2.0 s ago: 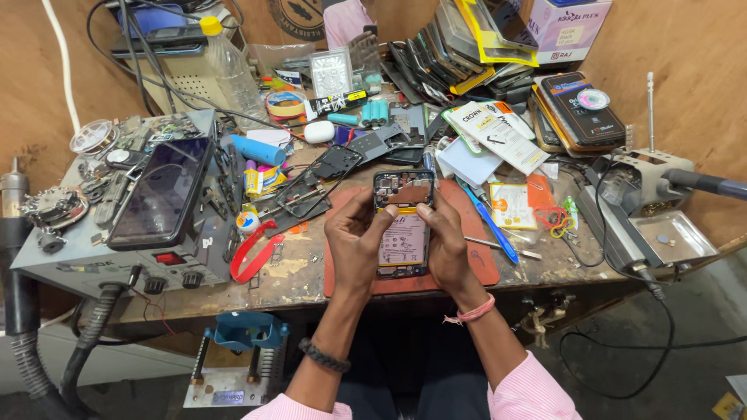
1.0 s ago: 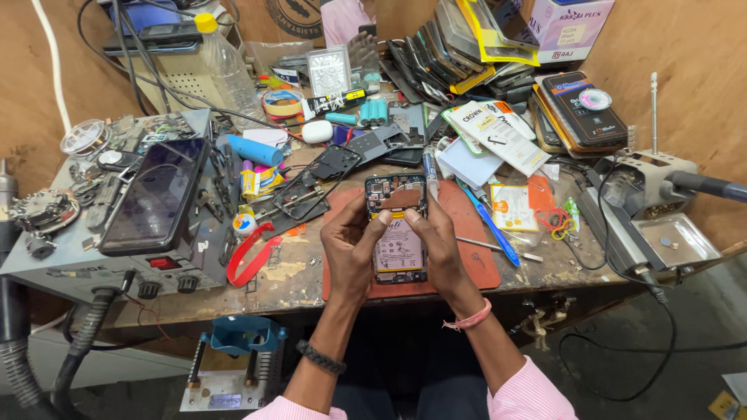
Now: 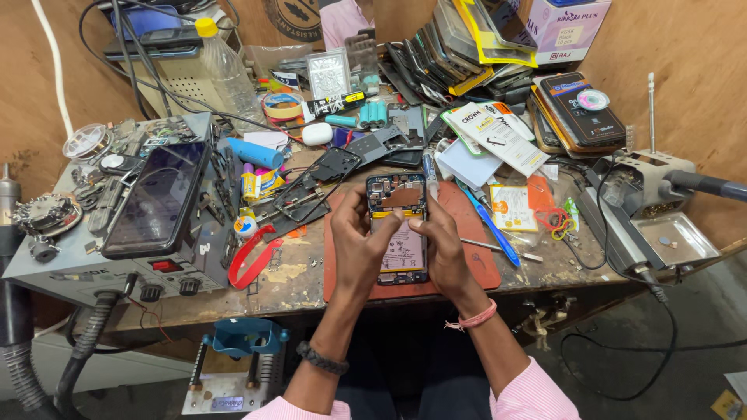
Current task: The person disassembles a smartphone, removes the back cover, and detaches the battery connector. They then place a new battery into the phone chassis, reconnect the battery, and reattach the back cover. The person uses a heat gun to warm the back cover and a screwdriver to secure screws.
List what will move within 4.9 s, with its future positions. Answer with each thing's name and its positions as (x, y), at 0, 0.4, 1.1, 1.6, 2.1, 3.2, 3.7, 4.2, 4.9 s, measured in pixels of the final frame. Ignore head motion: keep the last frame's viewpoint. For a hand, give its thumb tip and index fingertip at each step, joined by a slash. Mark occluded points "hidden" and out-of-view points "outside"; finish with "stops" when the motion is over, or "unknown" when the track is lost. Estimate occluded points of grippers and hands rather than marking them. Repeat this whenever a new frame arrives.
opened smartphone with printed screen film: (398, 229) (398, 228) (396, 227) (394, 228) (388, 229) (442, 212) (450, 214) (409, 215) (396, 215)
left hand: (399, 211)/(390, 192) (409, 205)/(397, 190) (409, 204)/(395, 184) (408, 207)/(397, 188) (387, 205)/(378, 182) (444, 233)/(433, 209) (396, 221)/(380, 225) (400, 209)/(412, 204) (390, 203)/(403, 200)
right hand: (415, 220)/(398, 191) (417, 220)/(401, 189) (414, 219)/(401, 183) (413, 219)/(400, 185) (403, 220)/(387, 209) (450, 198)/(406, 185) (465, 185)/(401, 179) (448, 197)/(421, 189) (408, 230)/(414, 203)

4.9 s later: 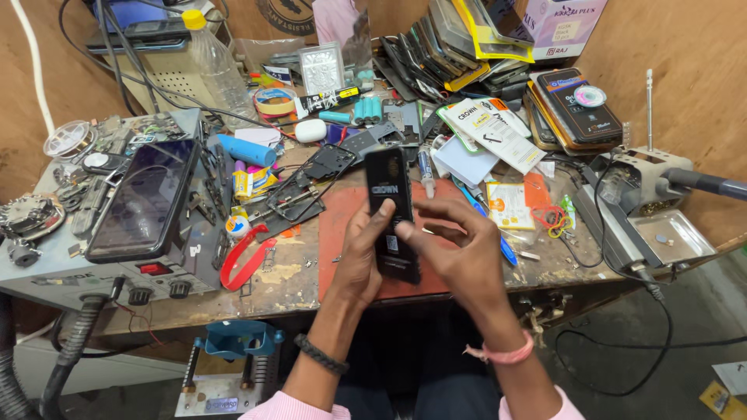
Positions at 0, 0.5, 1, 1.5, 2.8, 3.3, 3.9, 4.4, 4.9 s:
opened smartphone with printed screen film: (392, 215) (386, 243) (387, 219) (390, 214) (391, 226) (396, 234) stops
left hand: (387, 203)/(399, 199) (391, 264)/(381, 248) (402, 231)/(396, 212) (393, 196)/(396, 193) (385, 199)/(400, 201) (394, 209)/(408, 212) (400, 212)/(410, 218) stops
right hand: (405, 231)/(411, 203) (416, 245)/(417, 230) (415, 241)/(417, 222) (409, 236)/(422, 211) (422, 223)/(411, 178) (422, 229)/(402, 191) (418, 233)/(405, 195) stops

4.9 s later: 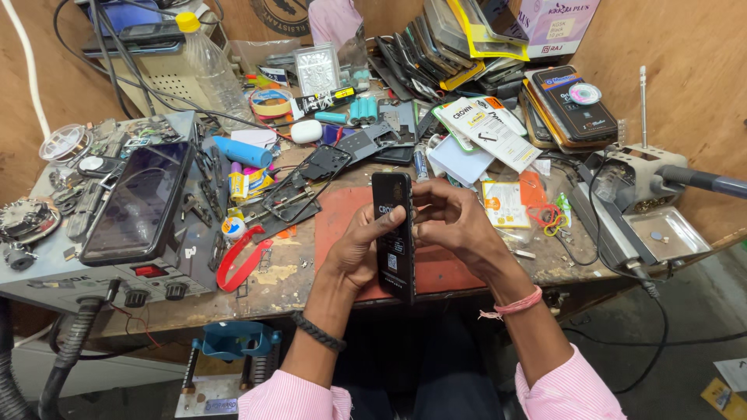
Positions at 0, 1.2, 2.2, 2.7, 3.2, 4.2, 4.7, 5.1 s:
opened smartphone with printed screen film: (393, 237) (393, 237) (394, 237) (394, 237) (395, 237) (392, 236) (377, 217) (394, 209)
left hand: (397, 211)/(406, 216) (397, 210)/(408, 214) (397, 210)/(409, 213) (397, 211)/(409, 213) (398, 212)/(410, 214) (397, 209)/(409, 208) (376, 199)/(383, 195) (404, 214)/(393, 207)
right hand: (417, 231)/(403, 195) (419, 229)/(403, 196) (419, 228)/(404, 199) (420, 228)/(404, 199) (421, 229)/(405, 199) (421, 226)/(402, 192) (396, 252)/(401, 222) (408, 250)/(415, 225)

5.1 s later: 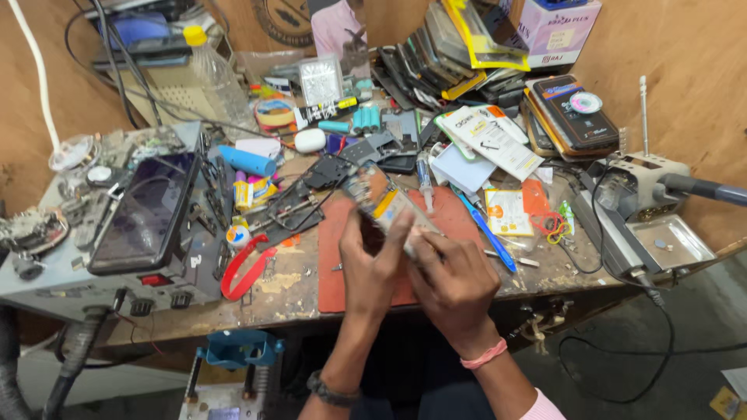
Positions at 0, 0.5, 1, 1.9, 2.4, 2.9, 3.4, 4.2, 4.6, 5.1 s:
opened smartphone with printed screen film: (394, 216) (397, 232) (400, 235) (391, 240) (390, 226) (390, 249) (381, 230) (423, 207) (379, 216) (363, 239)
small black and silver phone part: (337, 268) (337, 268) (337, 268) (337, 268) (337, 268) (337, 268) (337, 268) (337, 268) (337, 268) (330, 251)
left hand: (405, 220)/(394, 214) (401, 225)/(400, 211) (408, 236)/(404, 210) (388, 220)/(393, 215) (360, 230)/(326, 188) (362, 254)/(366, 240) (372, 231)/(372, 217) (354, 185)/(360, 179) (335, 251)/(333, 233) (308, 240)/(299, 239)
right hand: (409, 255)/(415, 231) (412, 216)/(400, 196) (421, 212)/(410, 204) (407, 220)/(397, 211) (398, 265)/(404, 209) (415, 270)/(403, 240) (397, 251)/(390, 231) (450, 206)/(434, 190) (401, 225)/(386, 219) (376, 245)/(375, 232)

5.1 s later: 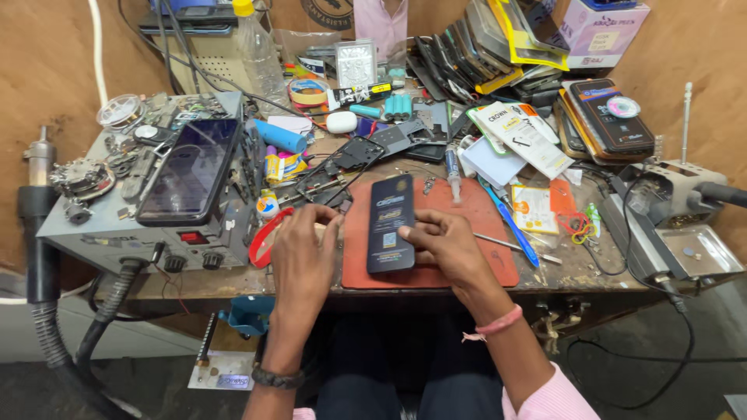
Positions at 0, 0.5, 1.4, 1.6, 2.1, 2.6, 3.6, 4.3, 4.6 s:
opened smartphone with printed screen film: (391, 224) (369, 215) (392, 219) stops
blue rotary glue remover tool: (280, 136) (280, 136) (280, 136) (255, 127) (297, 82) (432, 232) (486, 237) stops
gray plastic inner phone cover: (394, 138) (394, 138) (394, 138) (394, 138) (394, 138) (394, 138) (394, 138) (414, 99) (402, 53)
small black and silver phone part: (373, 229) (359, 213) (427, 229) (434, 239) stops
left hand: (340, 219)/(332, 217) (350, 236)/(345, 229) (312, 125)/(317, 119) (296, 133)/(298, 135) (291, 105)/(286, 63) (432, 276)/(408, 252) (362, 135)/(363, 125) (414, 105)/(412, 89) (399, 60)/(388, 47)
right hand: (405, 231)/(402, 219) (376, 233)/(388, 235) (428, 235)/(435, 221) (436, 229)/(444, 217) (443, 230)/(445, 220) (453, 236)/(425, 226) (500, 209)/(468, 214) stops

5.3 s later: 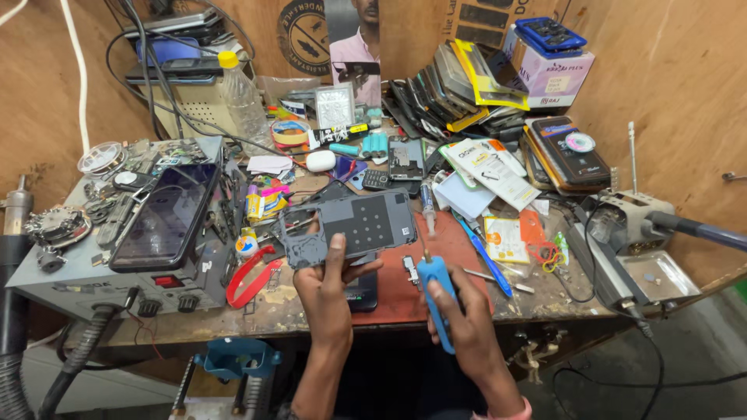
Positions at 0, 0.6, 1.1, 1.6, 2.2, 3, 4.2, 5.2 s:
blue rotary glue remover tool: (439, 301) (449, 303) (448, 304) (452, 301) (469, 314) (469, 322) stops
gray plastic inner phone cover: (350, 230) (335, 224) (335, 220) (335, 229) (386, 275) (388, 219) stops
left hand: (336, 237)/(355, 231) (320, 229)/(339, 230) (321, 227)/(345, 234) (350, 237)/(354, 230) (398, 272)/(400, 265) (395, 222)/(417, 221) (388, 225)/(412, 223) (389, 225)/(412, 222)
right hand: (436, 286)/(427, 279) (433, 295)/(438, 276) (431, 300)/(436, 285) (442, 295)/(439, 288) (467, 286)/(453, 282) (450, 303)/(455, 297) (450, 310)/(456, 290) (446, 315)/(457, 286)

